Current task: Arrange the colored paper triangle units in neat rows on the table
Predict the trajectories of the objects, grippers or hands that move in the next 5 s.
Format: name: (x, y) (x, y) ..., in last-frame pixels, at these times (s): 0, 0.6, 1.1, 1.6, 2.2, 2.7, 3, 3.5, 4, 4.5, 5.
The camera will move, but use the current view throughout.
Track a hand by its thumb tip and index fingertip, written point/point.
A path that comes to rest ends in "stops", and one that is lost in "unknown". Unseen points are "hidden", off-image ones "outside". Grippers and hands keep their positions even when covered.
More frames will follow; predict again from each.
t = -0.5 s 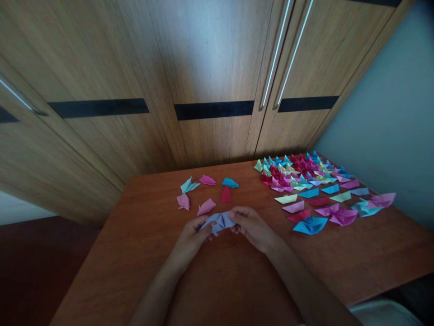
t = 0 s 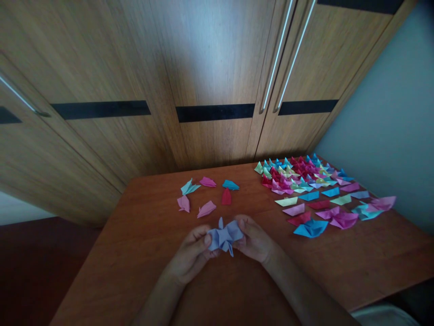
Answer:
lavender origami crane: (224, 235) (225, 235) (219, 224) (222, 223) (218, 228) (224, 238) (224, 237) (220, 235) (219, 237) (218, 235) (225, 249)
left hand: (211, 237)/(212, 244) (209, 248)/(212, 249) (203, 231)/(205, 237) (214, 233)/(218, 240) (214, 233)/(217, 237) (215, 235)/(210, 251) (213, 233)/(208, 248) (210, 227)/(206, 245) (209, 227)/(205, 245) (210, 226)/(206, 243) (220, 236)/(210, 254)
right hand: (240, 222)/(242, 235) (246, 220)/(248, 232) (236, 215)/(240, 227) (232, 225)/(222, 215) (223, 227)/(225, 235) (227, 223)/(233, 235) (230, 222)/(234, 234) (227, 220)/(232, 236) (227, 222)/(231, 238) (226, 224)/(225, 237) (226, 241)/(219, 232)

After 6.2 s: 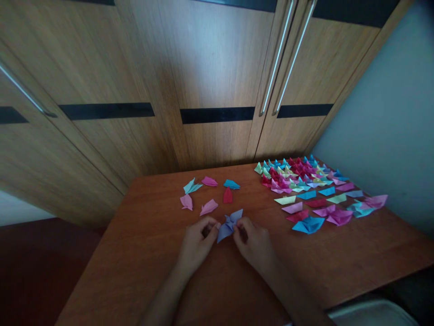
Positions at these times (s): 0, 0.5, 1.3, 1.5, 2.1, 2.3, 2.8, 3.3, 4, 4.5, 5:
lavender origami crane: (229, 225) (230, 224) (230, 225) (235, 226) (275, 233) (278, 231) (293, 229) (307, 230) hidden hidden (304, 226)
blue origami crane: (309, 225) (309, 225) (309, 225) (309, 225) (313, 224) (323, 223) (325, 221) (327, 219) (325, 219) stops
left hand: (220, 225)/(220, 233) (230, 233)/(229, 241) (226, 232)/(231, 228) (229, 233)/(235, 230) (275, 239)/(279, 241) (280, 237)/(282, 240) (296, 235)/(296, 240) (313, 229)/(310, 233) (317, 228)/(314, 230) (317, 230)/(314, 229) (299, 218)/(294, 217)
right hand: (238, 230)/(237, 232) (233, 237)/(234, 242) (250, 241)/(246, 239) (287, 242)/(286, 240) (321, 228)/(321, 227) (332, 229)/(333, 228) (335, 225)/(336, 226) (336, 224)/(336, 225) (335, 223)/(335, 223) (331, 224)/(334, 222) (337, 224)/(337, 221)

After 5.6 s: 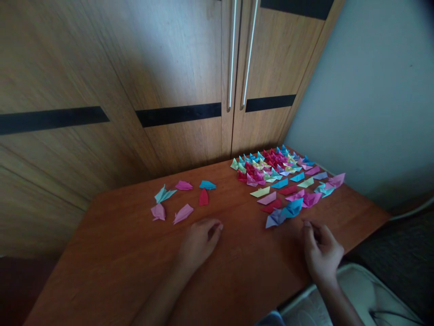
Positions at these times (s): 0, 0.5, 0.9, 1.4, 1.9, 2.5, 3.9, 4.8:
light pink origami crane: (183, 213) (182, 215) (181, 217) (190, 229) (192, 226) (189, 235) (187, 241) (186, 237)
left hand: (220, 227)/(223, 229) (172, 221)/(175, 218) (173, 227)/(176, 219) (175, 224)/(177, 215) (186, 227)/(190, 220) (189, 232)/(189, 224) (189, 240)/(189, 246) (191, 236)/(187, 244)
right hand: (305, 226)/(303, 224) (214, 243)/(208, 242) (189, 222)/(180, 211) (192, 233)/(187, 227) (194, 232)/(190, 220) (189, 239)/(189, 225) (187, 256)/(184, 239) (192, 239)/(185, 232)

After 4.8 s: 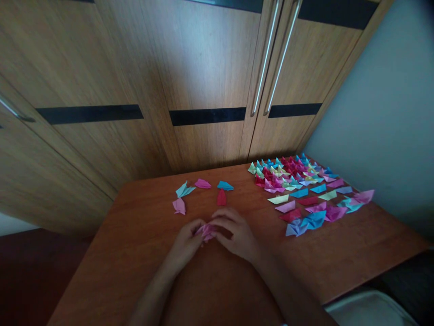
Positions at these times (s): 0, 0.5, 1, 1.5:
left hand: (212, 232)/(208, 238) (211, 224)/(211, 234) (215, 231)/(217, 234) (210, 230)/(212, 237)
right hand: (214, 234)/(208, 226) (220, 225)/(214, 215) (218, 229)/(215, 231) (221, 227)/(220, 230)

